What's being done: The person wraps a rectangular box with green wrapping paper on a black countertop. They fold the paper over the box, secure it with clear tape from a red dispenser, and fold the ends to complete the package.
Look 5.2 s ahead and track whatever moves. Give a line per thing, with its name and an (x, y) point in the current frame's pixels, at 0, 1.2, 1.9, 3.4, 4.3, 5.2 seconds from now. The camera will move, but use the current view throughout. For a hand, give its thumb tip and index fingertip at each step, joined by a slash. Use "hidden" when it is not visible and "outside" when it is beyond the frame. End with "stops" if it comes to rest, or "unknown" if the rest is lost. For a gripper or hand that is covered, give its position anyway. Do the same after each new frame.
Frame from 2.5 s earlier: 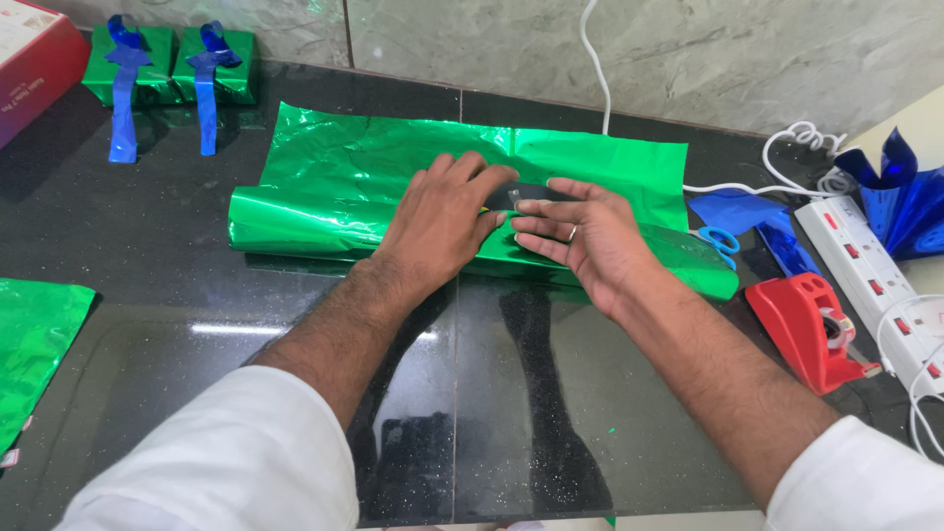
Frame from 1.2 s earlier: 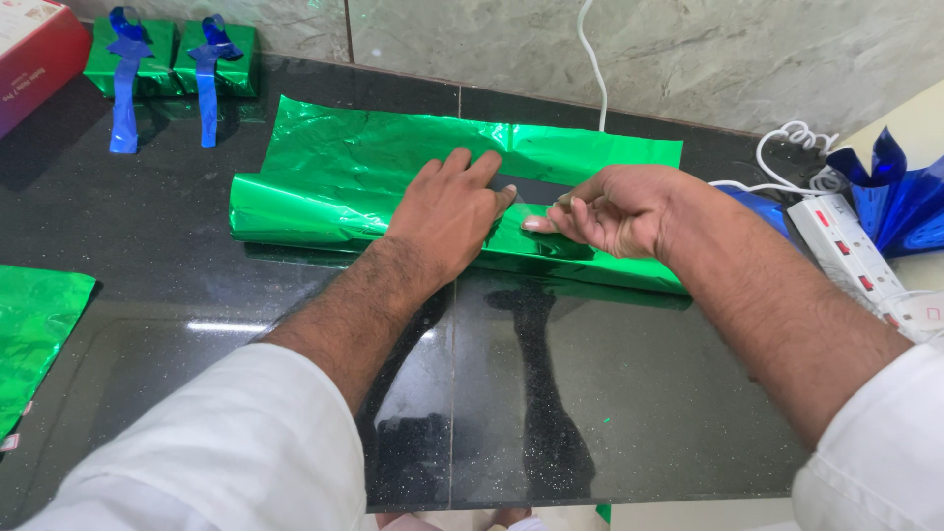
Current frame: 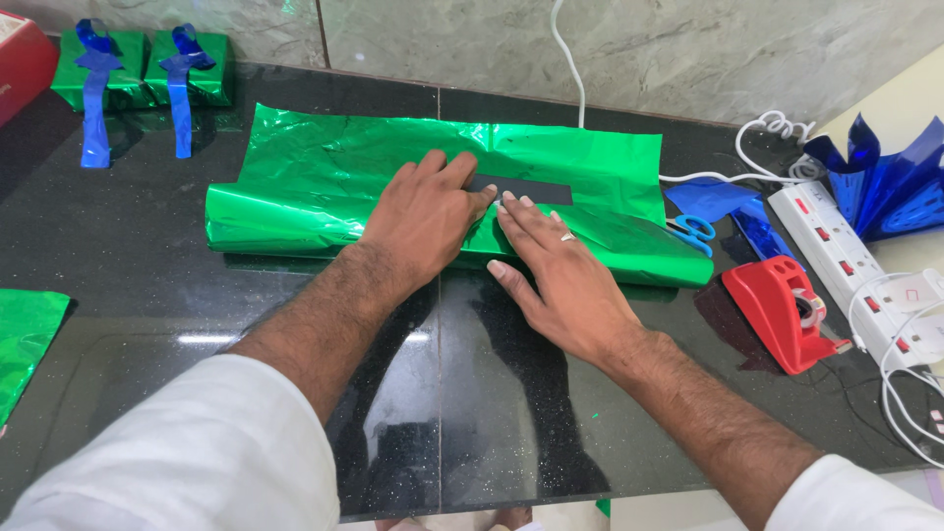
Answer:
left hand: (481, 208)/(486, 198) (498, 199)/(498, 182) (508, 167)/(511, 154) (496, 201)/(479, 166) (493, 187)/(483, 172) (489, 187)/(481, 174)
right hand: (492, 269)/(501, 205) (503, 262)/(505, 215) (504, 261)/(504, 213) (503, 261)/(502, 214) (494, 256)/(504, 199) (507, 265)/(512, 222)

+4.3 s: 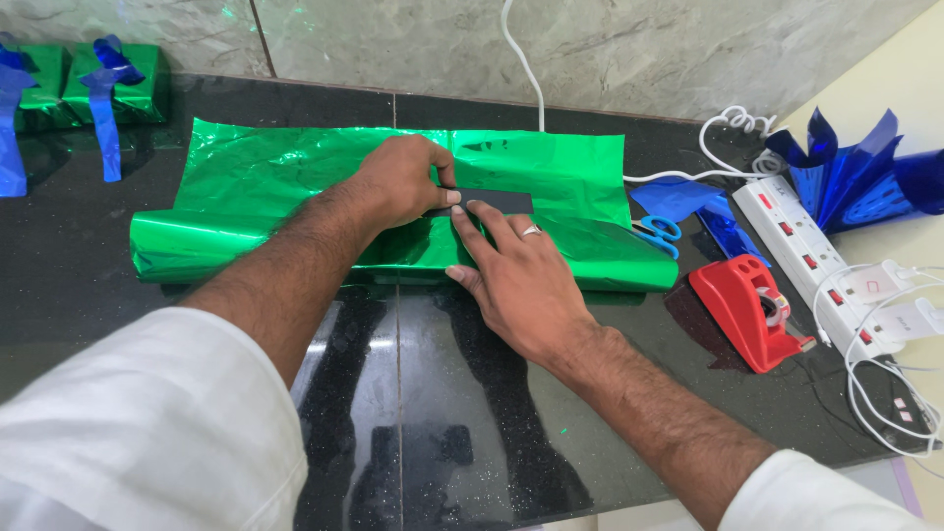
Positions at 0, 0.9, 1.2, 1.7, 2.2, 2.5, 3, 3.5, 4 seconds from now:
green foil wrapping paper sheet: (406, 221) (406, 219) (416, 215) (426, 217) (486, 224) stops
left hand: (455, 204)/(444, 188) (450, 204)/(441, 191) (426, 178)/(434, 168) (444, 204)/(441, 177) (703, 343)/(693, 283) (756, 378)/(710, 259) (742, 364)/(702, 242) (733, 358)/(709, 223) (743, 357)/(709, 229)
right hand: (454, 276)/(461, 218) (468, 284)/(470, 241) (514, 279)/(520, 237) (583, 280)/(591, 248) (787, 279)/(791, 301) (768, 309)/(769, 316) (757, 321)/(754, 313) (760, 310)/(761, 307) (776, 296)/(772, 300)

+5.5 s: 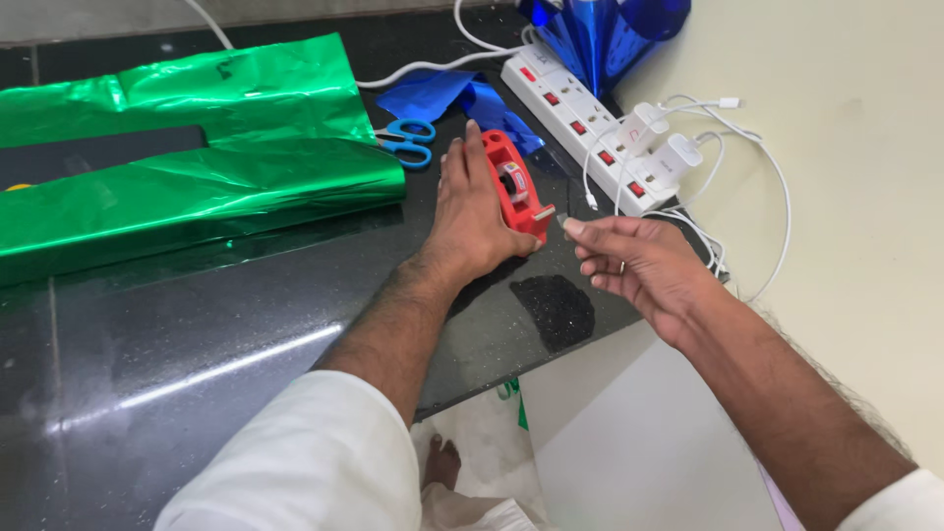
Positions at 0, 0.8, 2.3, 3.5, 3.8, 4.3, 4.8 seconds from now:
green foil wrapping paper sheet: (170, 165) (170, 165) (129, 212) (137, 223) (136, 224) (140, 219) (125, 219)
piece of clear tape: (562, 220) (432, 172) (246, 138) (247, 162) (243, 140) (204, 113) (248, 91)
left hand: (539, 253)/(468, 123) (431, 154)/(421, 177) (230, 175)/(174, 144) (198, 154)/(181, 148) (224, 177)/(179, 153) (184, 157)/(178, 139) (216, 196)/(218, 163)
right hand: (582, 229)/(582, 239) (429, 192)/(438, 193) (243, 146)/(266, 163) (263, 175)/(269, 174) (258, 152)/(264, 153) (213, 125)/(222, 139) (252, 103)/(268, 115)

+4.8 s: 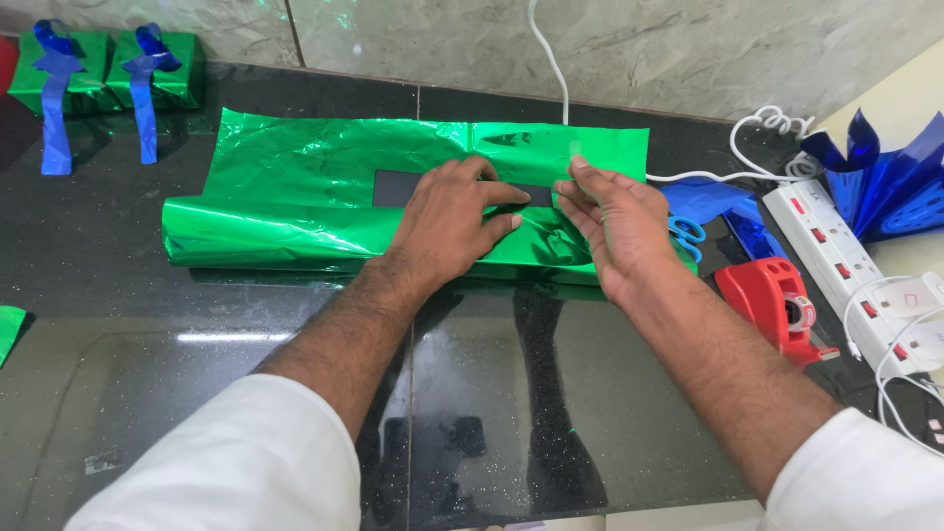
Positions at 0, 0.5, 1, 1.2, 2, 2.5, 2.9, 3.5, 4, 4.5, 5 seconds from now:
green foil wrapping paper sheet: (401, 212) (438, 226) (458, 240) (456, 244) (406, 248) (406, 244) stops
piece of clear tape: (575, 150) (585, 203) (556, 201) (548, 205) (549, 201) (541, 209) (539, 212) (540, 216) stops
left hand: (519, 224)/(527, 198) (510, 242)/(567, 219) (510, 248)/(562, 214) (522, 255)/(571, 181) (529, 225)/(519, 218) (522, 222)/(543, 197) (509, 240)/(540, 192) (508, 235)/(538, 192) stops
right hand: (578, 161)/(576, 171) (592, 214)/(587, 231) (562, 213)/(562, 235) (556, 219)/(554, 235) (551, 211)/(550, 227) (546, 218)/(553, 229) (544, 224)/(548, 229) (551, 236)/(554, 244) (572, 232)/(584, 236) (572, 214)/(589, 220) (575, 208)/(594, 203)

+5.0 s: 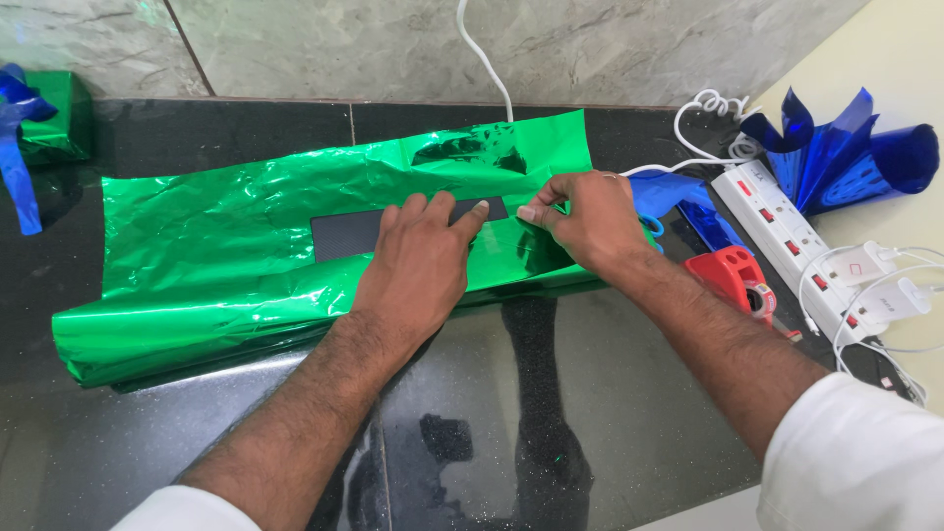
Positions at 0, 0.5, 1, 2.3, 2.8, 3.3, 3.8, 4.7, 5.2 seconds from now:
green foil wrapping paper sheet: (347, 263) (350, 262) (350, 260) (357, 256) (377, 232) stops
left hand: (453, 248)/(483, 205) (489, 247)/(477, 196) (493, 255)/(493, 227) (503, 285)/(494, 249) (529, 331)/(528, 324) (664, 379)/(668, 334) (712, 368)/(687, 272) (722, 358)/(692, 241) (721, 352)/(706, 231)
right hand: (522, 215)/(541, 206) (518, 217)/(537, 213) (516, 218)/(536, 213) (519, 217)/(537, 212) (601, 199)/(606, 205) (725, 263)/(733, 259) (732, 278)/(747, 282) (724, 298)/(730, 319) (754, 305)/(757, 330)

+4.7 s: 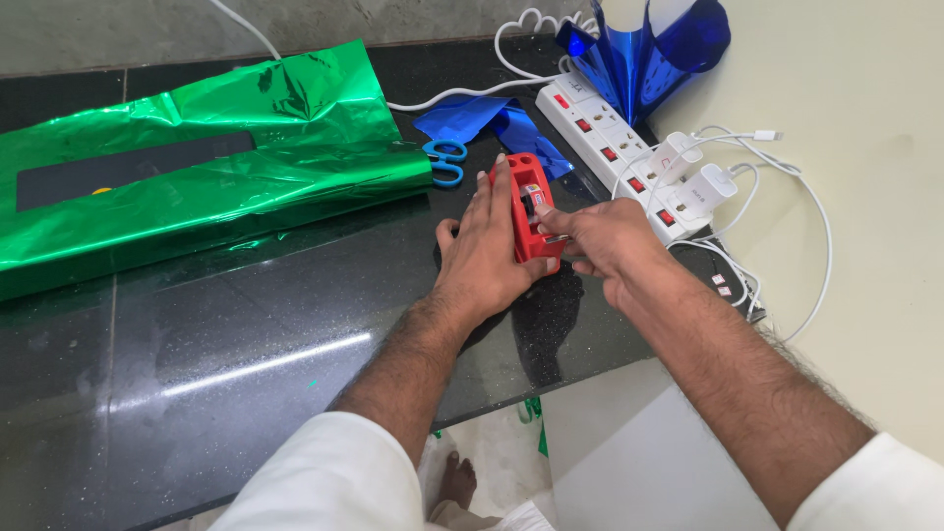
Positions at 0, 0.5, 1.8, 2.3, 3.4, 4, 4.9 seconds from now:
green foil wrapping paper sheet: (192, 184) (192, 184) (192, 184) (192, 184) (192, 184) (192, 184) (180, 242)
red tape dispenser: (531, 211) (539, 207) (538, 205) (537, 206) (553, 221) stops
piece of clear tape: hidden hidden (557, 240) (565, 285) (377, 185) (158, 203) (109, 185)
left hand: (551, 273)/(498, 161) (549, 267)/(510, 148) (548, 266)/(508, 149) (544, 262)/(505, 150) (370, 180)/(373, 200) (138, 184)/(129, 193) (105, 251)/(86, 265)
right hand: (539, 213)/(556, 233) (558, 212)/(569, 237) (561, 247)/(567, 253) (574, 273)/(575, 273) (387, 195)/(391, 228) (159, 226)/(195, 243) (110, 197)/(143, 219)

